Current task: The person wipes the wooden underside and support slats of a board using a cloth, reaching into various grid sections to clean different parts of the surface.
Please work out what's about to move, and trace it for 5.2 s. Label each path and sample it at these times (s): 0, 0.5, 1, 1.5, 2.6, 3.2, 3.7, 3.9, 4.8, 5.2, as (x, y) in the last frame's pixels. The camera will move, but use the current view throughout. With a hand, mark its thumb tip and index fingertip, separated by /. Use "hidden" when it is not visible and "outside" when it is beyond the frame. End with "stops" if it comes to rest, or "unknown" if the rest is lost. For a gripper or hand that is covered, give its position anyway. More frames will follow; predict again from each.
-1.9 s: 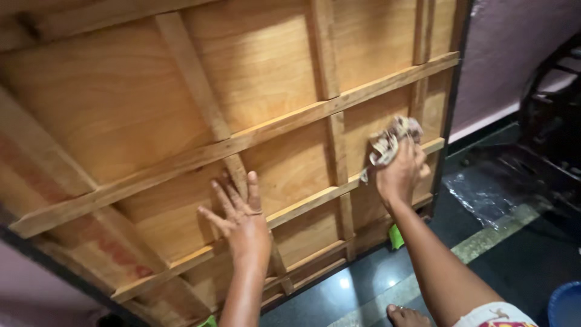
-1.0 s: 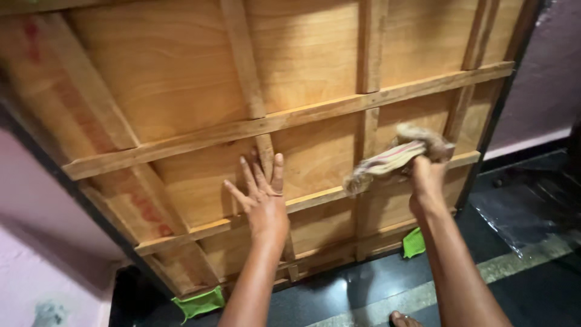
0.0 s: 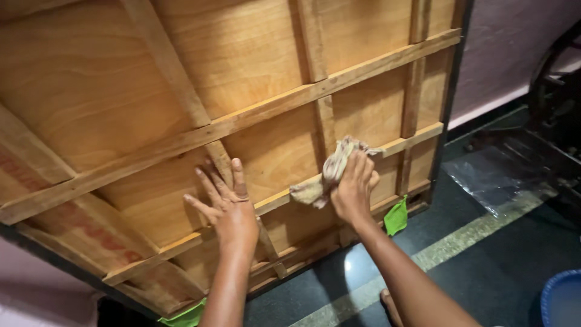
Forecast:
beige patterned cleaning cloth: (336, 169) (380, 164) (336, 197) (319, 246) (314, 234) (424, 136) (427, 127) (424, 127) (450, 106) (461, 86)
left hand: (243, 205)/(234, 158) (258, 224)/(233, 161) (273, 254)/(253, 196) (299, 249)/(295, 241) (271, 207)/(268, 193) (251, 194)/(243, 179) (313, 171)/(301, 159) (320, 174)/(306, 154) (340, 144)/(327, 136) (335, 147)/(326, 131)
right hand: (339, 183)/(353, 148) (392, 176)/(395, 149) (351, 200)/(348, 169) (309, 217)/(294, 197) (331, 245)/(314, 230) (451, 96)/(443, 95) (469, 80)/(450, 85) (450, 73)/(434, 80) (422, 86)/(438, 78) (431, 60)/(444, 52)

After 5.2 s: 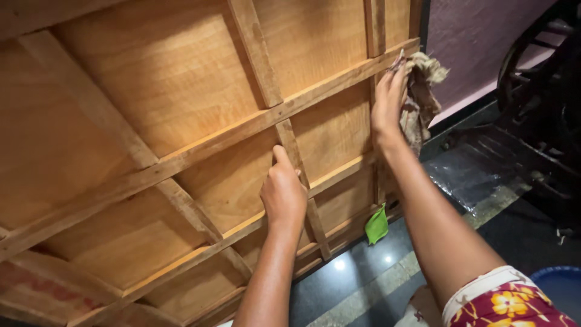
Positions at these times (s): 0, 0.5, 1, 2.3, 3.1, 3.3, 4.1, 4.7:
beige patterned cleaning cloth: (420, 95) (412, 136) (419, 100) (414, 109) (379, 164) (361, 174) (211, 171) (242, 210)
left hand: (294, 170)/(282, 154) (293, 174)/(278, 152) (293, 174)/(278, 155) (292, 175)/(278, 158) (301, 187)/(284, 170) (288, 190)/(273, 168) (179, 287)/(172, 261) (181, 293)/(174, 268)
right hand: (388, 71)/(402, 61) (384, 113)/(397, 113) (390, 71)/(394, 67) (381, 110)/(400, 89) (365, 161)/(373, 152) (319, 169)/(325, 161) (213, 210)/(188, 176) (244, 245)/(229, 234)

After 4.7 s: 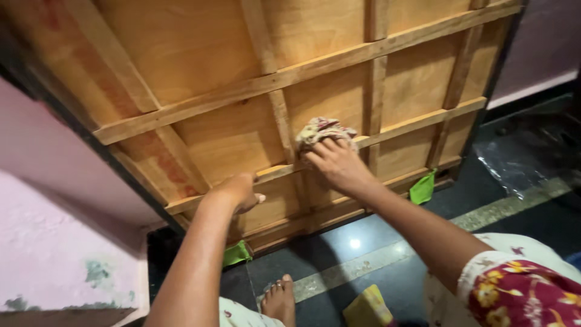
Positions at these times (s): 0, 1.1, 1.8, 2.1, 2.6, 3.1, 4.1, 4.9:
beige patterned cleaning cloth: (322, 136) (304, 117) (343, 37) (295, 61) (357, 33) (300, 50) (300, 97) (298, 121)
left hand: (262, 199)/(253, 180) (278, 188)/(270, 169) (286, 171)/(278, 148) (284, 154)/(273, 138) (285, 150)/(273, 126) (280, 145)/(263, 131) (273, 124)/(272, 127) (235, 72)/(250, 60)
right hand: (319, 168)/(308, 156) (308, 94)/(308, 74) (344, 86)/(338, 44) (294, 101)/(292, 70) (353, 64)/(350, 39) (306, 80)/(298, 63) (308, 86)/(300, 56) (337, 136)/(333, 137)

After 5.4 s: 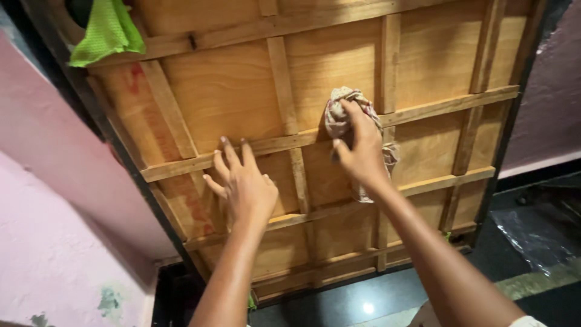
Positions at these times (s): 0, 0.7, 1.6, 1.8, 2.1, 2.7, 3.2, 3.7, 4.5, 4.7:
beige patterned cleaning cloth: (350, 123) (367, 130) (238, 171) (211, 166) (241, 175) (273, 185) (290, 184) (331, 128) (331, 135) (276, 148)
left hand: (265, 180)/(241, 141) (263, 182)/(242, 141) (205, 208)/(176, 191) (197, 220)/(188, 200) (202, 213)/(188, 198) (205, 217)/(191, 199) (222, 217)/(212, 202) (234, 224)/(218, 206) (219, 214)/(203, 204) (220, 207)/(192, 192)
right hand: (333, 140)/(339, 104) (369, 128)/(358, 111) (212, 178)/(200, 163) (190, 183)/(181, 166) (243, 171)/(217, 159) (279, 168)/(268, 157) (301, 161)/(288, 152) (316, 164)/(328, 119) (346, 148)/(336, 115) (281, 169)/(267, 138)

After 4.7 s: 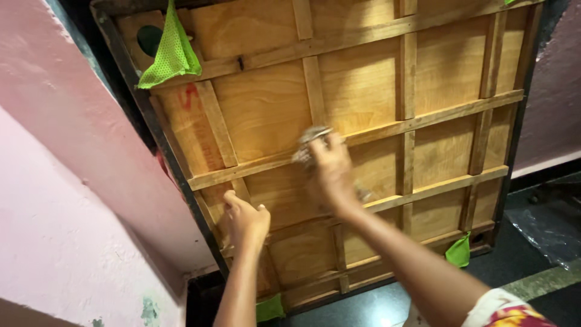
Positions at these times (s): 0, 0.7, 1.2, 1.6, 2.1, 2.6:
beige patterned cleaning cloth: (315, 150) (268, 157) (303, 160) (272, 158) (282, 151) (207, 176)
left hand: (260, 207)/(233, 194) (262, 211)/(242, 191) (262, 210)/(236, 190) (255, 213)/(239, 194) (248, 206)/(239, 200) (232, 196)/(215, 187)
right hand: (319, 169)/(308, 141) (267, 175)/(254, 159) (306, 153)/(301, 143) (278, 172)/(271, 165) (293, 162)/(279, 149) (215, 190)/(196, 177)

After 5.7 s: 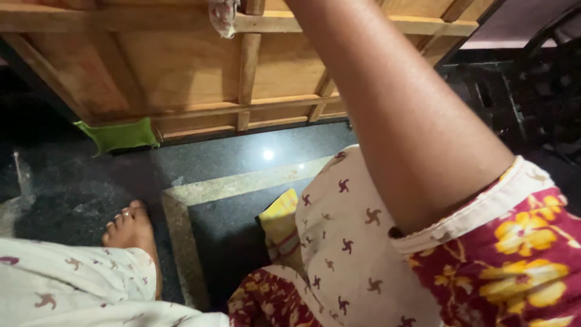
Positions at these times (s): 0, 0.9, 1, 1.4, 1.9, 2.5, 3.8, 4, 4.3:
left hand: (166, 240)/(156, 222) (182, 95)/(161, 17) outside outside outside outside outside outside outside

